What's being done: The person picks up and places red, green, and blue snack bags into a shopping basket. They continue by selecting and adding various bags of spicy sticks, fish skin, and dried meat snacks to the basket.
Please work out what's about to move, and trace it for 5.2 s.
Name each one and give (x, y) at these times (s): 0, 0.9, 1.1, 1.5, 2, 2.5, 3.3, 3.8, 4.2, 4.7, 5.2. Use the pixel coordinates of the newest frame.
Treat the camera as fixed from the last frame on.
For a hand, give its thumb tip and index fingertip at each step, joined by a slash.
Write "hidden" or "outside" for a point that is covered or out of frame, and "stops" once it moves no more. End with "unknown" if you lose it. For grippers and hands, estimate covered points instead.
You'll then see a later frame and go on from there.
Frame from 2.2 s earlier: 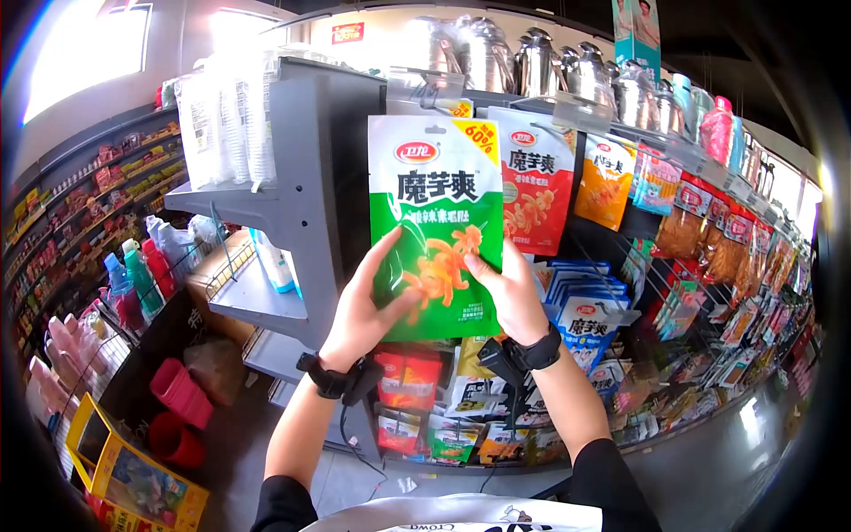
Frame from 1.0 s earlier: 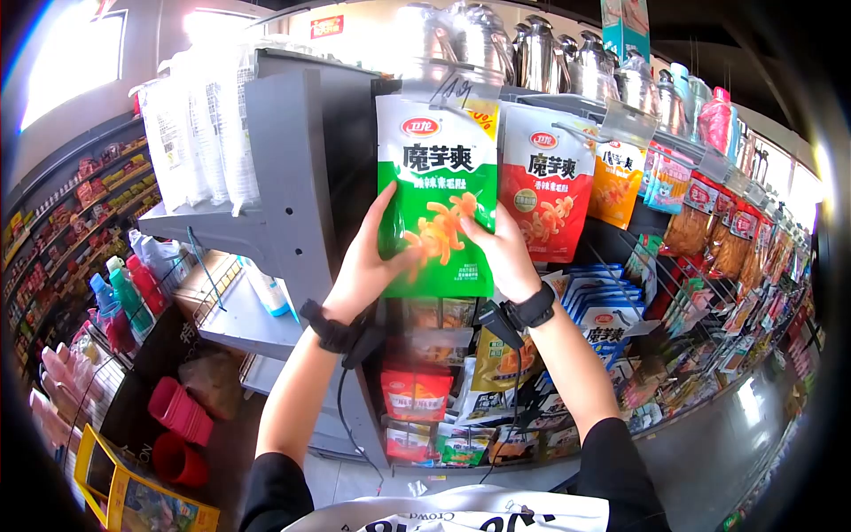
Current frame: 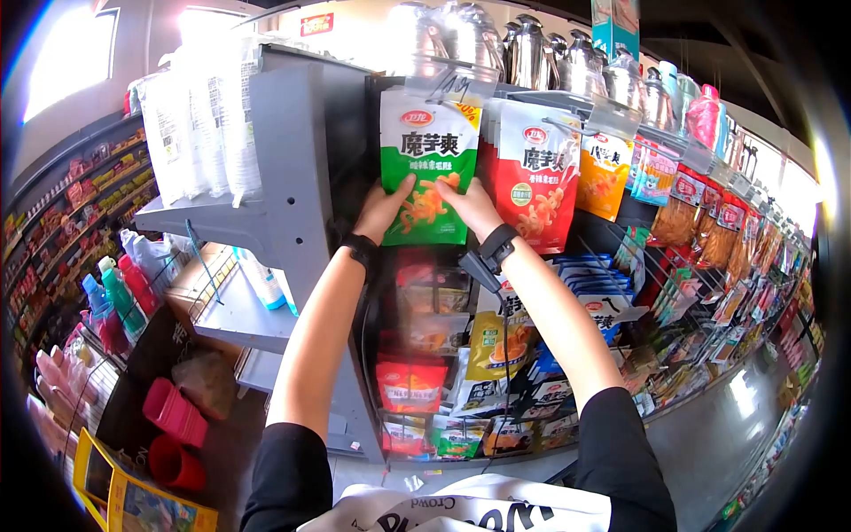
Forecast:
red and white konjac snack bag: hidden hidden hidden (557, 503) (557, 503) (557, 503) (557, 503) (557, 503) (555, 497) (529, 514) (568, 486)
left hand: (414, 179)/(410, 175) (402, 175)/(385, 170) (408, 207)/(367, 184) (454, 443)/(466, 426) (498, 487)/(505, 487) (580, 511)/(579, 507) (557, 520)/(555, 518) (548, 506)/(545, 505) (537, 510)/(533, 512) (522, 519)/(528, 514) (573, 498)/(566, 499)
right hand: (438, 184)/(457, 178) (441, 184)/(473, 170) (445, 219)/(483, 173) (485, 430)/(486, 415) (522, 510)/(528, 507) (593, 522)/(596, 523) outside (569, 508)/(573, 505) (563, 503)/(573, 498) (545, 513)/(544, 514) (572, 497)/(575, 495)

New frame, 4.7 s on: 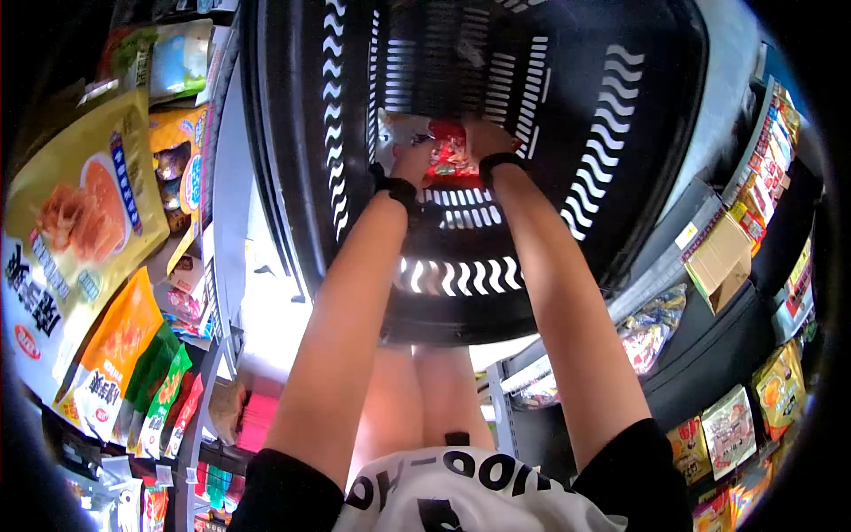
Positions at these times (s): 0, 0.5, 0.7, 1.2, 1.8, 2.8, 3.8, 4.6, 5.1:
red and white konjac snack bag: (436, 149) (383, 266) hidden hidden hidden hidden hidden hidden hidden
left hand: (434, 177)/(434, 146) (484, 382)/(458, 291) outside unknown
right hand: (466, 130)/(468, 126) (467, 400)/(475, 372) outside unknown

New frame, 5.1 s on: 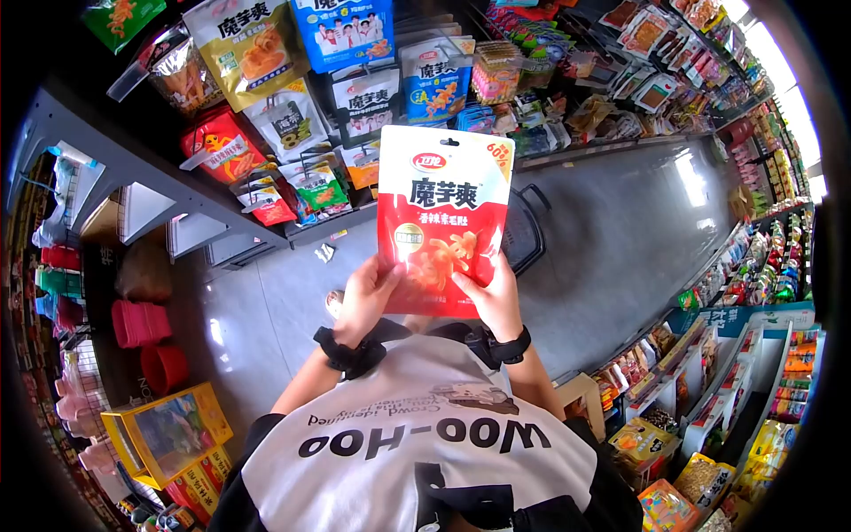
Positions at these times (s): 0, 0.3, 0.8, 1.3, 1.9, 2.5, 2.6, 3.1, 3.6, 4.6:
red and white konjac snack bag: (443, 222) (442, 216) (358, 197) (278, 69) outside outside outside outside stops
left hand: (398, 270)/(397, 261) (413, 278)/(404, 262) (334, 253)/(329, 244) (265, 127)/(234, 116) outside unknown
right hand: (458, 273)/(475, 242) (458, 268)/(477, 242) (385, 270)/(397, 237) (309, 129)/(322, 85) outside outside unknown

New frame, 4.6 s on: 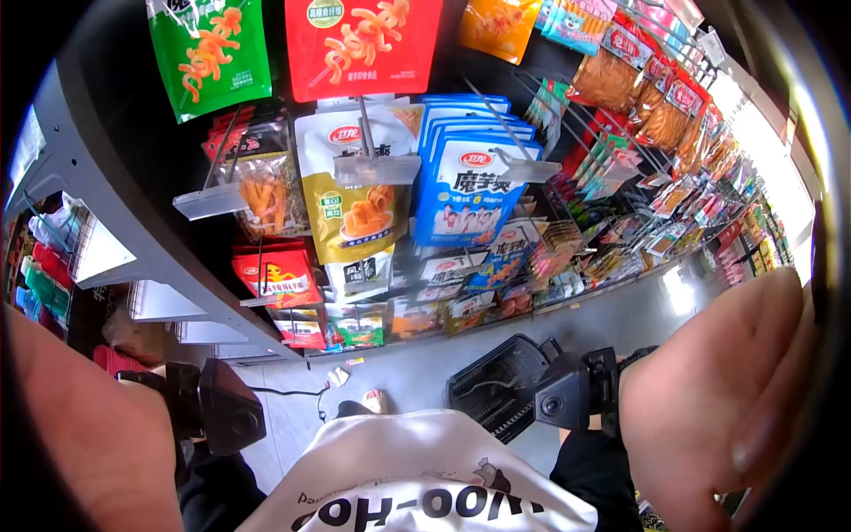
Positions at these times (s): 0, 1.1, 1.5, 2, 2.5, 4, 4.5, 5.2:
left hand: outside (448, 240)/(419, 192) (440, 281)/(425, 238) (480, 401)/(483, 392) (545, 405)/(542, 400) (578, 326)/(571, 326) (585, 303)/(577, 303) (622, 310)/(615, 309)
right hand: (628, 516)/(631, 479) (499, 217)/(516, 208) (485, 287)/(505, 268) (511, 451)/(504, 454) (534, 451)/(527, 449) (572, 392)/(565, 392) (582, 360)/(576, 363) (608, 332)/(604, 333)

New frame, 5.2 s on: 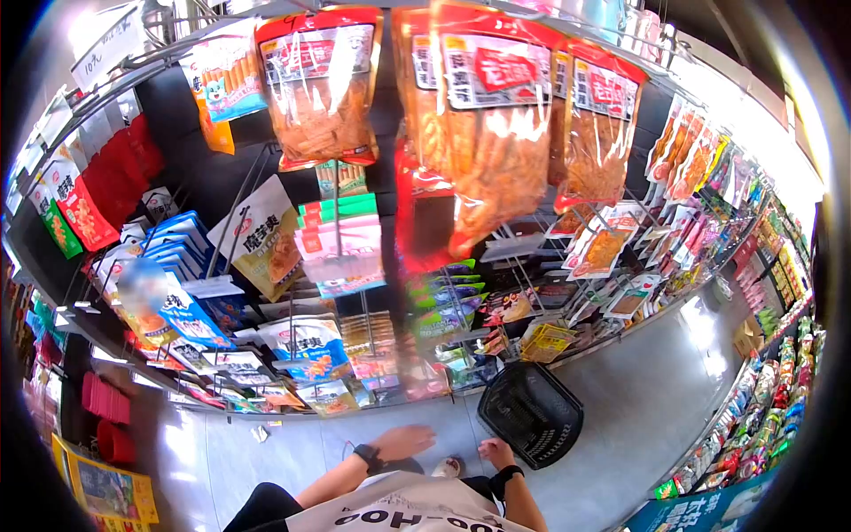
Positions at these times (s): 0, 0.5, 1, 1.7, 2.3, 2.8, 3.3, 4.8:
clear red-edged bag of spicy sticks: (495, 126) (495, 126) (493, 121) (513, 126) (485, 443) (479, 421) (509, 440) (516, 425)
left hand: (430, 442)/(431, 437) (448, 354)/(444, 327) (487, 253)/(450, 208) (487, 240)/(457, 203) (471, 400)/(477, 375) (476, 442)/(486, 424) (489, 482)/(492, 473) (504, 423)/(499, 406)
right hand: (486, 444)/(482, 445) (555, 314)/(553, 301) (537, 218)/(546, 194) (566, 228)/(568, 203) (534, 396)/(534, 369) (510, 452)/(520, 421) (509, 477)/(520, 463) (517, 430)/(519, 431)

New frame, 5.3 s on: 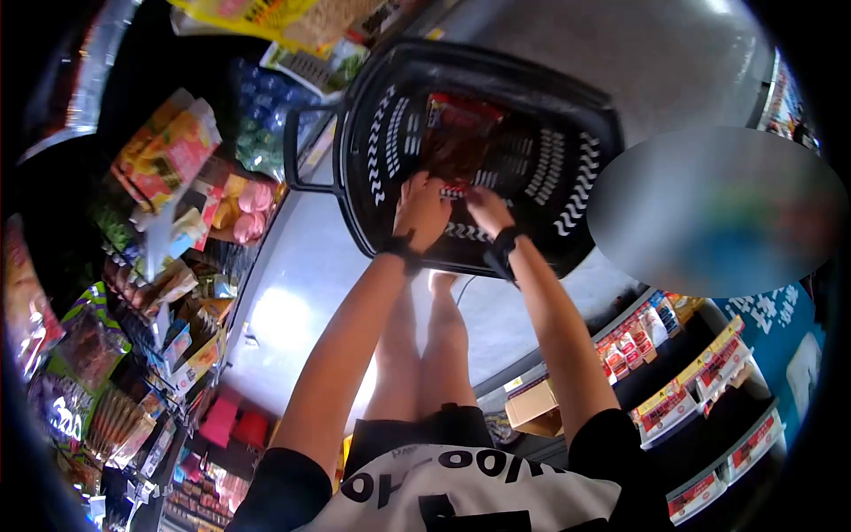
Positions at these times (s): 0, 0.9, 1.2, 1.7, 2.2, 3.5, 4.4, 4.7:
black and pink snack bag: hidden hidden hidden hidden hidden (27, 338) (257, 458) (464, 402)
left hand: (444, 201)/(440, 182) (378, 391)/(376, 388) (400, 443)/(398, 432) (338, 468)/(303, 451) (78, 418)/(61, 397) unknown
right hand: (470, 195)/(466, 190) (536, 376)/(528, 369) (523, 406)/(515, 396) (463, 360)/(470, 345) unknown

